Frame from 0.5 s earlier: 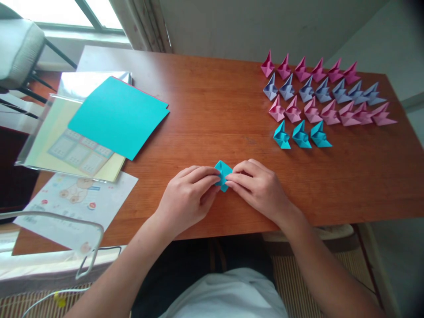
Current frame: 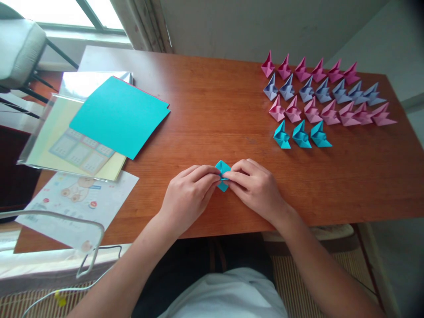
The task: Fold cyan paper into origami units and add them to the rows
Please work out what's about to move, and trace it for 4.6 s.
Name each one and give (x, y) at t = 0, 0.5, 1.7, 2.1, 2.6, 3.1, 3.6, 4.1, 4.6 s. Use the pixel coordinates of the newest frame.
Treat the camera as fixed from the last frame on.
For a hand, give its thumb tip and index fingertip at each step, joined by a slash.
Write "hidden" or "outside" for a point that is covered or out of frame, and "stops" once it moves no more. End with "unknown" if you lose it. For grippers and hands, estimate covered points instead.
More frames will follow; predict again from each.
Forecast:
left hand: (218, 180)/(221, 181) (212, 177)/(213, 178) (215, 181)/(219, 178) (211, 177)/(211, 179) (208, 175)/(206, 177) (217, 172)/(223, 167) (221, 174)/(226, 165) (222, 175)/(226, 175) (224, 173)/(225, 176)
right hand: (227, 181)/(224, 182) (227, 177)/(223, 180) (226, 177)/(219, 178) (226, 178)/(219, 178) (224, 175)/(221, 178) (224, 171)/(228, 181) (232, 176)/(224, 169) (246, 172)/(236, 169) (239, 172)/(237, 178)

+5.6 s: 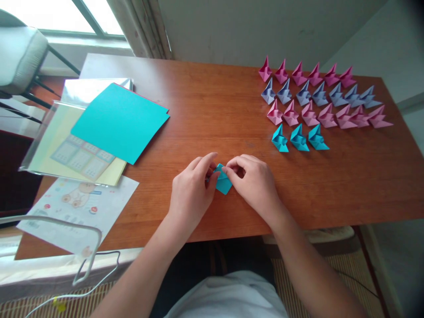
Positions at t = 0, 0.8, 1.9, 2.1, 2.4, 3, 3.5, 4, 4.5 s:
left hand: (214, 173)/(218, 158) (215, 171)/(218, 165) (228, 193)/(230, 174) (240, 199)/(229, 173) (250, 208)/(231, 177) (253, 211)/(233, 176) (237, 208)/(227, 179) (210, 208)/(207, 178) (221, 202)/(225, 183)
right hand: (226, 168)/(227, 173) (225, 167)/(225, 170) (221, 164)/(227, 167) (220, 164)/(227, 168) (221, 164)/(228, 168) (224, 162)/(227, 169) (247, 187)/(232, 173) (249, 184)/(231, 174) (234, 174)/(235, 169)

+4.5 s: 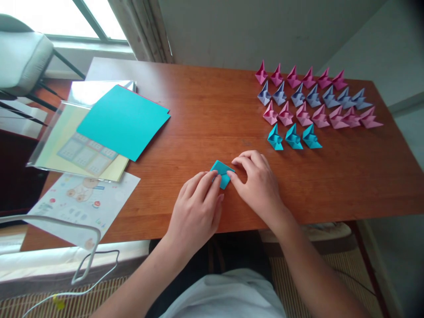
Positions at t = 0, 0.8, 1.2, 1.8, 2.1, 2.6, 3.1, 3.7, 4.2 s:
small folded cyan origami paper: (223, 173) (221, 172) (211, 183) (220, 180) (220, 178) (221, 179) (220, 180) (220, 178) (221, 176)
left hand: (219, 197)/(223, 179) (223, 196)/(227, 171) (213, 175)/(211, 169) (211, 176)/(215, 170) (213, 178)/(214, 173) (211, 188)/(219, 181) (218, 193)/(219, 186) (218, 190)/(219, 184) (213, 186)/(220, 183)
right hand: (231, 170)/(232, 166) (231, 174)/(230, 162) (229, 185)/(217, 177) (225, 174)/(221, 174) (225, 175)/(220, 169) (224, 176)/(221, 173) (232, 188)/(223, 183) (231, 186)/(225, 183) (232, 183)/(224, 183)

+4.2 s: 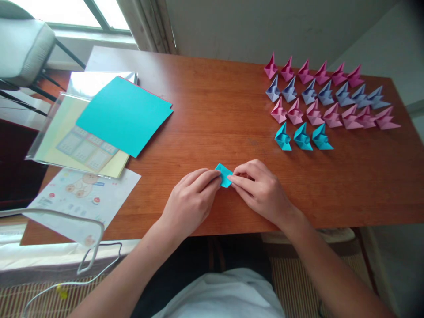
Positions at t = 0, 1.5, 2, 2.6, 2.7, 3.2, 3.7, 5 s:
left hand: (216, 186)/(223, 183) (213, 171)/(219, 162) (213, 171)/(221, 163) (213, 173)/(224, 162) (213, 173)/(224, 161) (222, 194)/(233, 175) (246, 210)/(229, 180) (208, 178)/(208, 179)
right hand: (235, 184)/(227, 183) (225, 168)/(226, 172) (226, 168)/(226, 171) (222, 164)/(229, 166) (223, 162)/(223, 163) (221, 164)/(219, 165) (221, 164)/(222, 165) (245, 187)/(233, 174)

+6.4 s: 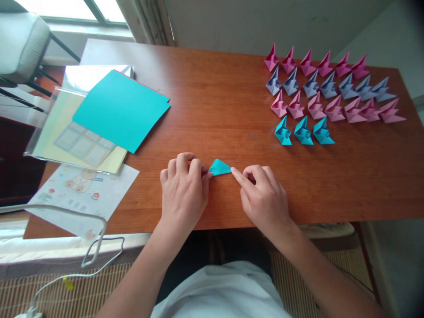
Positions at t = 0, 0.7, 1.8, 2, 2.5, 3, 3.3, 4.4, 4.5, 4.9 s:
small folded cyan origami paper: (219, 168) (220, 170) (224, 174) (224, 176) (225, 175) (229, 175) (235, 172) (225, 174) (226, 175) (223, 176)
left hand: (207, 172)/(203, 174) (212, 173)/(210, 170) (218, 176)/(219, 174) (220, 179)/(222, 177) (225, 183)/(222, 181) (227, 178)/(227, 175) (225, 181)/(226, 186) (228, 182)/(223, 190) stops
right hand: (244, 182)/(231, 170) (235, 175)/(232, 174) (232, 175)/(227, 170) (233, 176)/(227, 172) (230, 181)/(225, 173) (227, 180)/(226, 168) (230, 177)/(232, 173) (232, 175)/(233, 171) (234, 174)/(237, 172) (232, 178)/(232, 172)

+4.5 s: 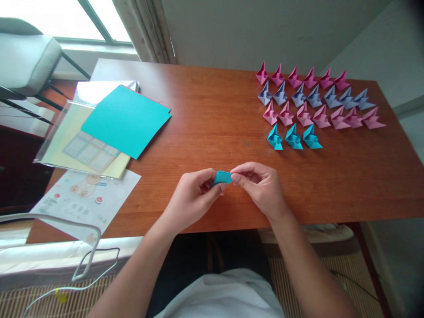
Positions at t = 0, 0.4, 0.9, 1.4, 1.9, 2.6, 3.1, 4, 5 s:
small folded cyan origami paper: (223, 178) (219, 179) (223, 178) (224, 183) (229, 168) (227, 166) (227, 170) (224, 167) (219, 171)
left hand: (227, 185)/(223, 194) (227, 185)/(221, 193) (224, 183)/(224, 191) (225, 182)/(218, 196) (230, 172)/(227, 177) (228, 170)/(222, 172) (224, 168)/(223, 168) (226, 177)/(228, 158) (218, 179)/(226, 164)
right hand: (230, 177)/(232, 175) (228, 180)/(228, 175) (230, 177)/(230, 172) (231, 176)/(230, 170) (229, 175)/(228, 179) (230, 175)/(228, 171) (234, 174)/(227, 173) (229, 177)/(223, 172) (226, 180)/(222, 179)

